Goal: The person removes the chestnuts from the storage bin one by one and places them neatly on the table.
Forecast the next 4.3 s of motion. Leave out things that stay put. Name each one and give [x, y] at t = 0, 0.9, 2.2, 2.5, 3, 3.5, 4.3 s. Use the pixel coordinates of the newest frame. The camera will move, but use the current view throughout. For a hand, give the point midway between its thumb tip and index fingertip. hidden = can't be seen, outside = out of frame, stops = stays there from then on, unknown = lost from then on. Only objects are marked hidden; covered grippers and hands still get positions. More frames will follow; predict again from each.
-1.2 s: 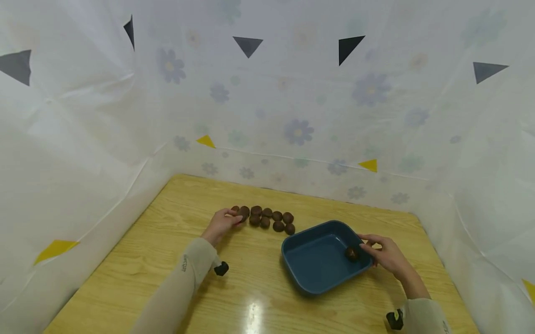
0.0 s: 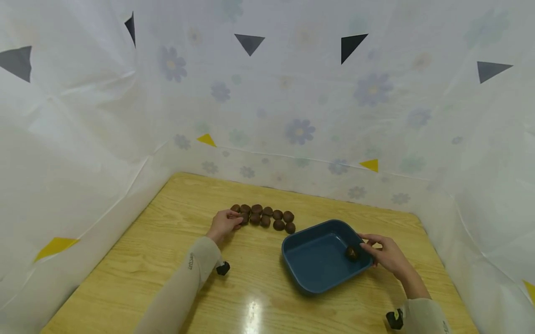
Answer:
left hand: [243, 218] [246, 208] [343, 239] [351, 242] [363, 253] [363, 251] [353, 240]

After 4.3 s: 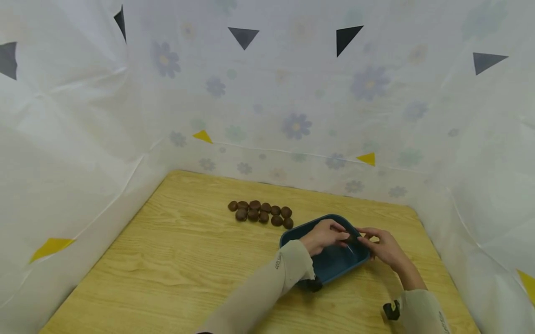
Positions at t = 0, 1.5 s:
left hand: [350, 234] [266, 202]

